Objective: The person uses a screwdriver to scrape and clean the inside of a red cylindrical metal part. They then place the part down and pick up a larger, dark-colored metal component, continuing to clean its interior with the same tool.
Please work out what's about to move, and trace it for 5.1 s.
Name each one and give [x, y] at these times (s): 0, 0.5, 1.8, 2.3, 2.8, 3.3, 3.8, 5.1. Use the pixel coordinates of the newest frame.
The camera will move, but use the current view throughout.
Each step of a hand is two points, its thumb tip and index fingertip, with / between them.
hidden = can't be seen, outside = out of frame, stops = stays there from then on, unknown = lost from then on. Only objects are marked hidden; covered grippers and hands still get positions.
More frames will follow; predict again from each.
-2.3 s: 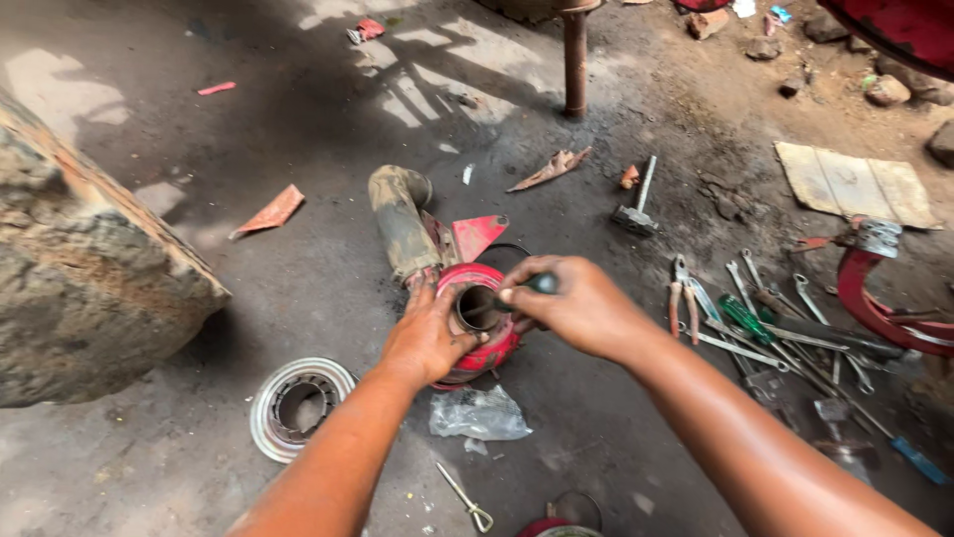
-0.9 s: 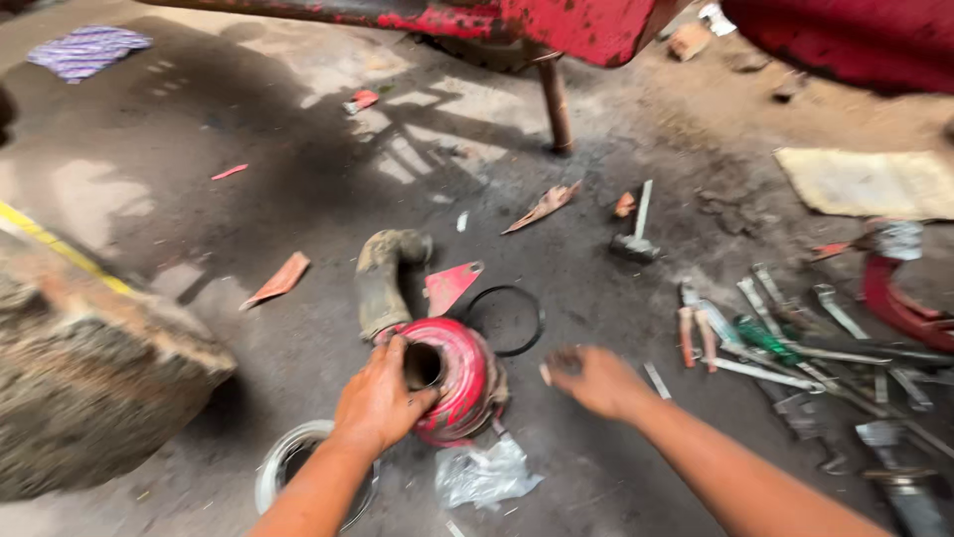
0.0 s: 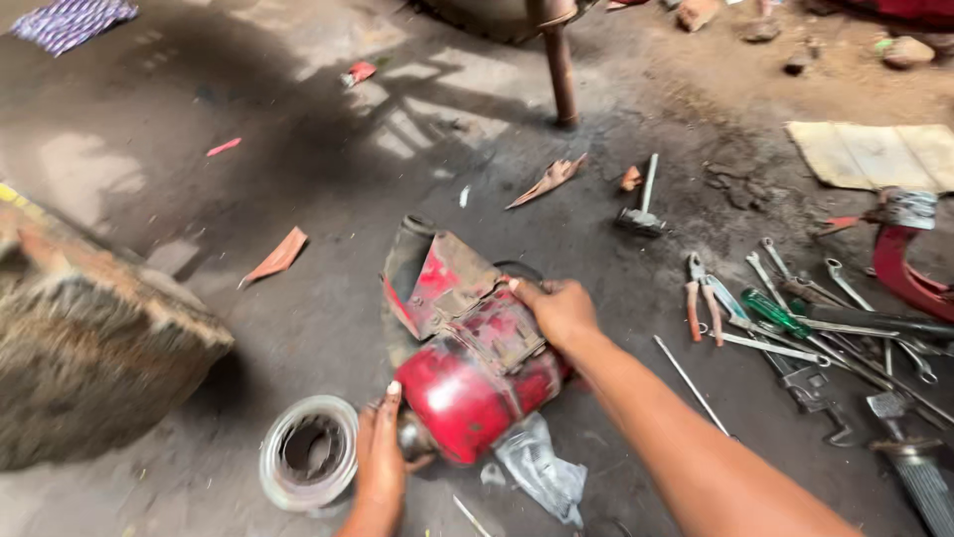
green-handled screwdriver: [707, 407] hidden [718, 413] [719, 444] [663, 330] [491, 309] [401, 220] [438, 286]
red cylindrical metal housing with bracket and hose: [474, 362] [559, 270] [466, 306] [472, 303] [486, 294] [495, 299] [479, 318] [486, 309]
left hand: [385, 402]/[392, 405] [462, 235]/[452, 250] [471, 272]/[470, 257] [476, 268]/[478, 252] [501, 254]/[501, 237] [507, 251]/[510, 245] [503, 256]/[504, 246] [494, 266]/[485, 249]
right hand: [515, 285]/[528, 305] [615, 229]/[631, 246] [712, 467]/[750, 428] [720, 488]/[734, 478] [709, 383]/[713, 357] [541, 321]/[576, 307] [426, 187]/[460, 199] [497, 192]/[500, 210]

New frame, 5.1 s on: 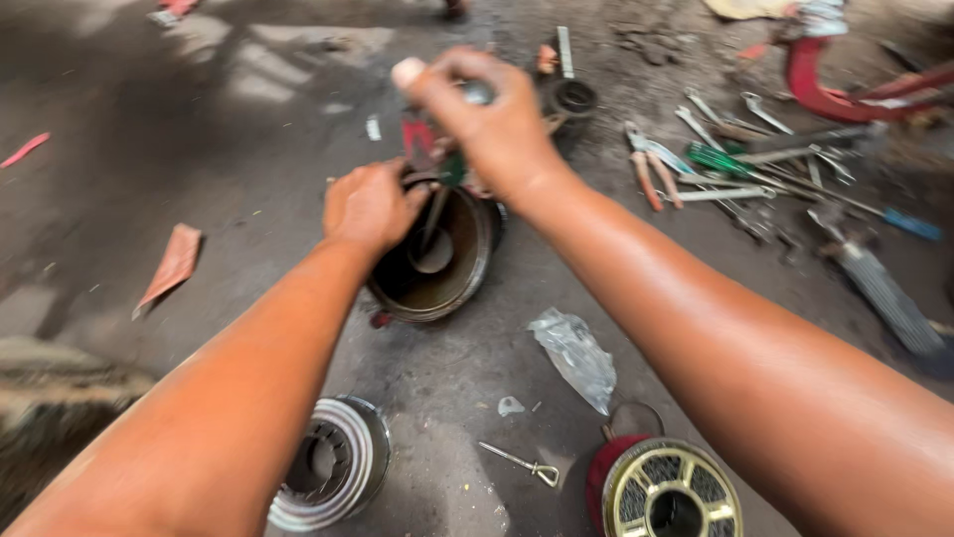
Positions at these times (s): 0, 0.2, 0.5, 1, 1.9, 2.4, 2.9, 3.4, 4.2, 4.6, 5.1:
green-handled screwdriver: [450, 170] [476, 191] [459, 233] [441, 266] [476, 147] [479, 214] [522, 178] [513, 186] [519, 221] [534, 225] [472, 222]
left hand: [428, 192]/[411, 176] [429, 191]/[406, 171] [414, 181]/[391, 167] [395, 196]/[382, 175] [410, 192]/[398, 174] [415, 209]/[404, 186] [405, 207]/[396, 186] [408, 203]/[402, 181] [406, 207]/[398, 184] stops
right hand: [415, 82]/[424, 109] [467, 95]/[470, 120] [435, 240]/[443, 234] [423, 284]/[428, 257] [426, 151]/[458, 190] [502, 169]/[488, 181] [520, 111]/[525, 144] [530, 128]/[530, 159] [556, 183]/[534, 203] [582, 189]/[554, 209] [465, 227]/[468, 226]

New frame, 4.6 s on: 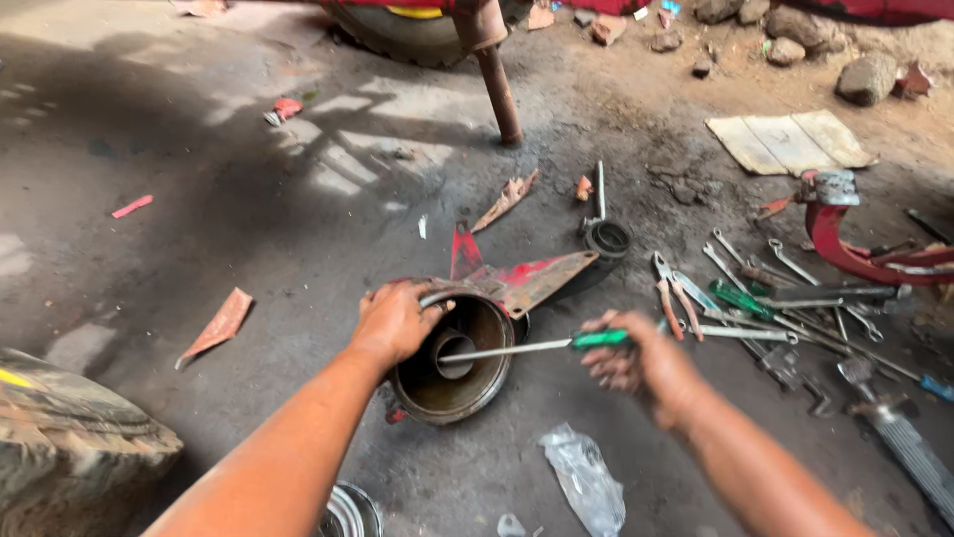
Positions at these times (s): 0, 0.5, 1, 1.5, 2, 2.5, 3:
green-handled screwdriver: [560, 345] [505, 341] [476, 362] [502, 323] [497, 333] [504, 331] [504, 349]
right hand: [608, 319]/[581, 332] [499, 346]/[501, 343] [442, 348]/[454, 332] [485, 320]/[496, 331] [497, 340]/[511, 337] [510, 299]/[507, 311] [518, 338]/[507, 336]

